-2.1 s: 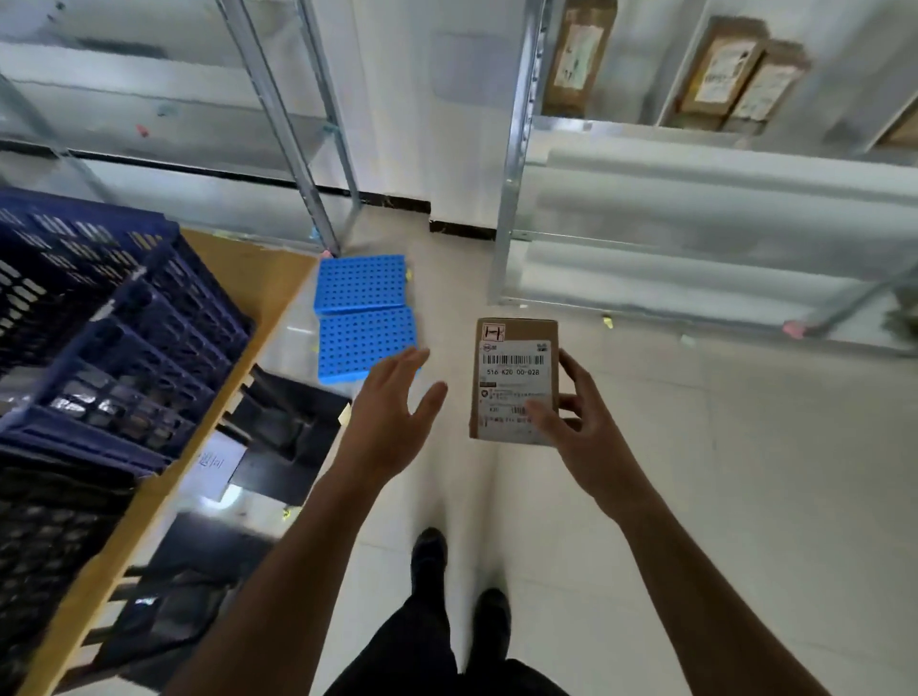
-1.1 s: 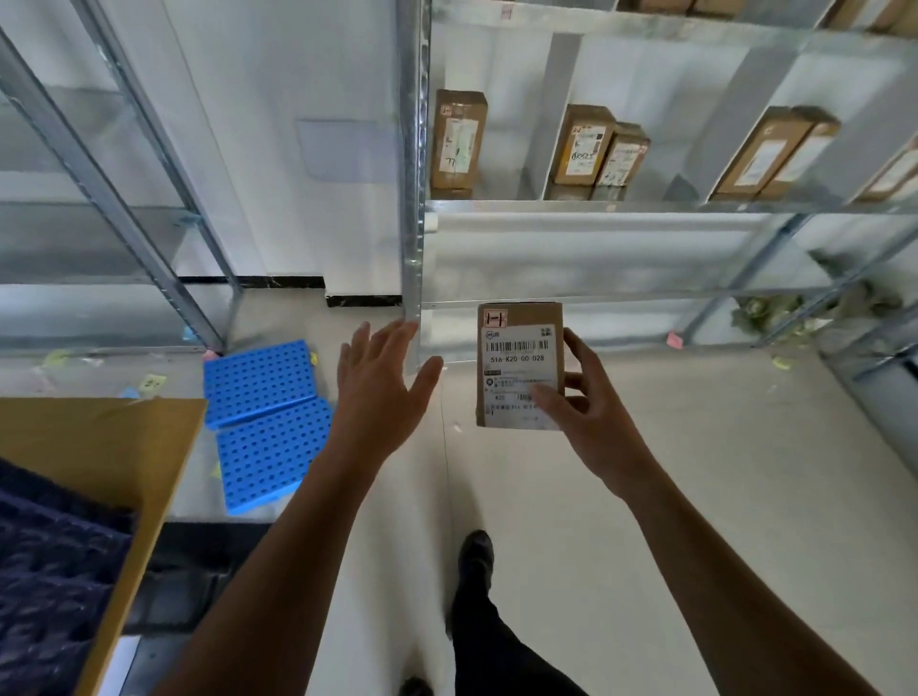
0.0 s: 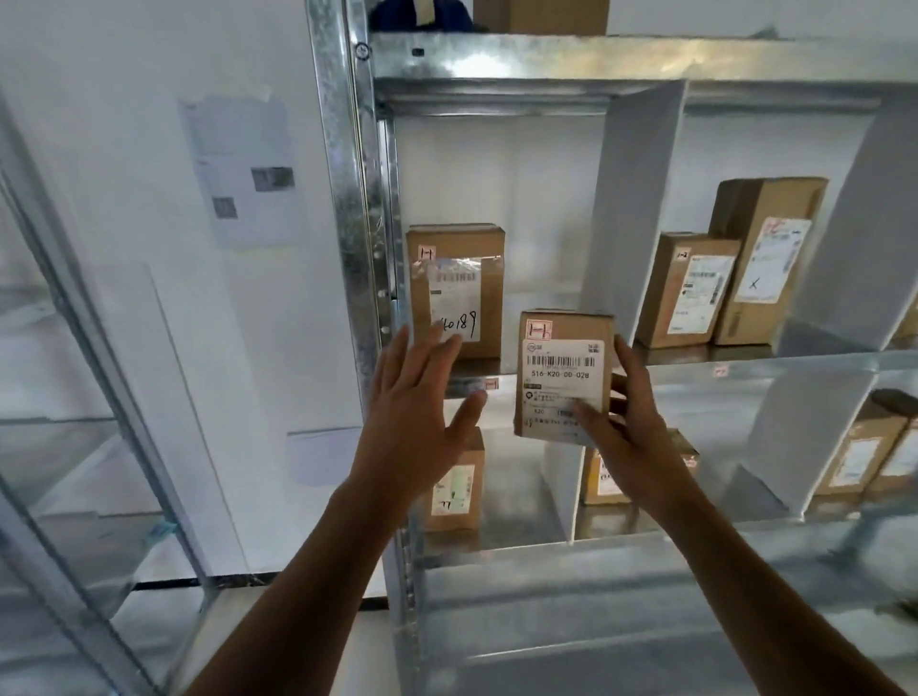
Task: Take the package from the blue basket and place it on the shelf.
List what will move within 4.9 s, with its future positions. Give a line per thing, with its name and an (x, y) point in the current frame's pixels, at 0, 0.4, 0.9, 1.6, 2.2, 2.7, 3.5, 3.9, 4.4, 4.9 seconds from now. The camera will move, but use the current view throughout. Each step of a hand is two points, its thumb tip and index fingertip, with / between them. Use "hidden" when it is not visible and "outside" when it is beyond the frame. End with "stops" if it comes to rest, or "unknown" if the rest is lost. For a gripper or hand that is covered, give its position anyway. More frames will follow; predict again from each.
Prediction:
small cardboard box labeled 1-1: (564, 377) (539, 305) (533, 307) (536, 305) (563, 287) hidden hidden hidden hidden hidden
left hand: (482, 390)/(454, 335) (489, 271)/(465, 228) (478, 263)/(420, 219) (477, 279)/(406, 226) (429, 321)/(390, 276) outside unknown
right hand: (571, 404)/(604, 337) (544, 322)/(568, 268) (534, 332)/(554, 274) (527, 313)/(548, 271) (488, 313)/(482, 265) (112, 683)/(54, 613) unknown

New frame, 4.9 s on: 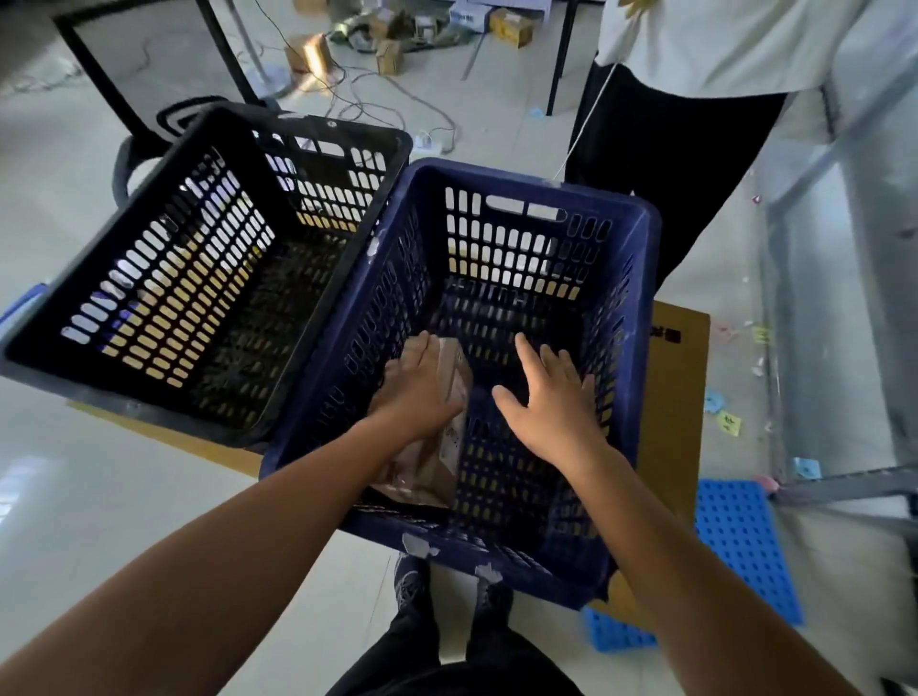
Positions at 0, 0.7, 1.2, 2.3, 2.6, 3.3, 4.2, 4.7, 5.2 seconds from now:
long cardboard box labeled 2-1: (427, 423) (505, 342) (519, 357) outside outside outside hidden hidden hidden
left hand: (460, 398)/(434, 334) (469, 307)/(429, 196) (493, 293)/(434, 183) (524, 628)/(585, 531) outside outside unknown
right hand: (496, 382)/(521, 331) (528, 344)/(545, 273) (539, 349)/(580, 253) outside outside unknown

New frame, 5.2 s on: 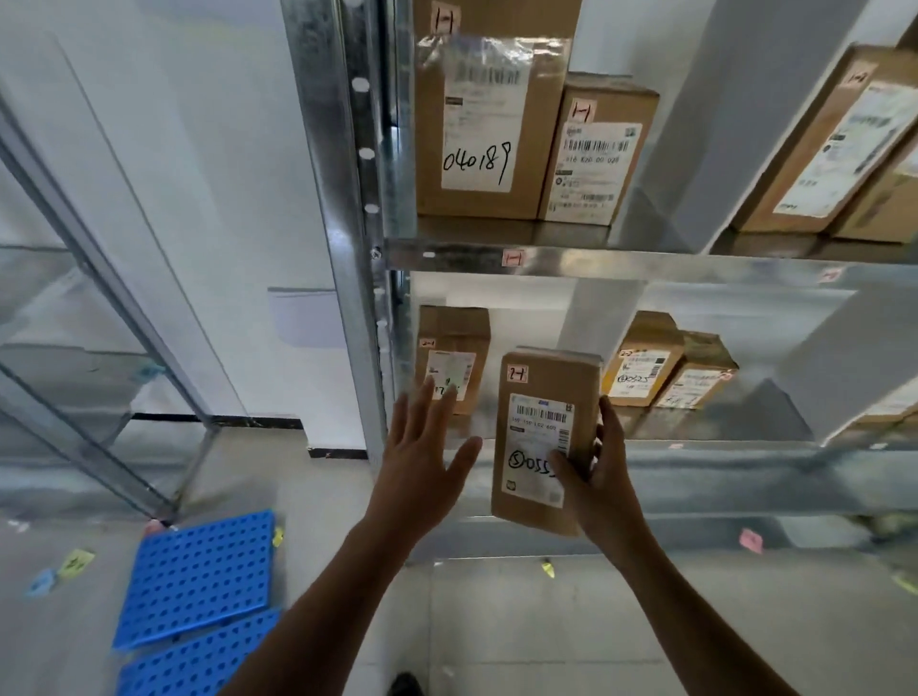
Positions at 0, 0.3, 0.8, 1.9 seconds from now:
long cardboard box labeled 2-1: (545, 441) (524, 395) (525, 372) (522, 356)
left hand: (479, 442)/(452, 379) (471, 388)/(434, 344) (443, 341)/(415, 332) (447, 348)/(419, 343)
right hand: (548, 449)/(589, 394) (524, 416)/(565, 363) (527, 394)/(559, 349) (523, 367)/(547, 348)

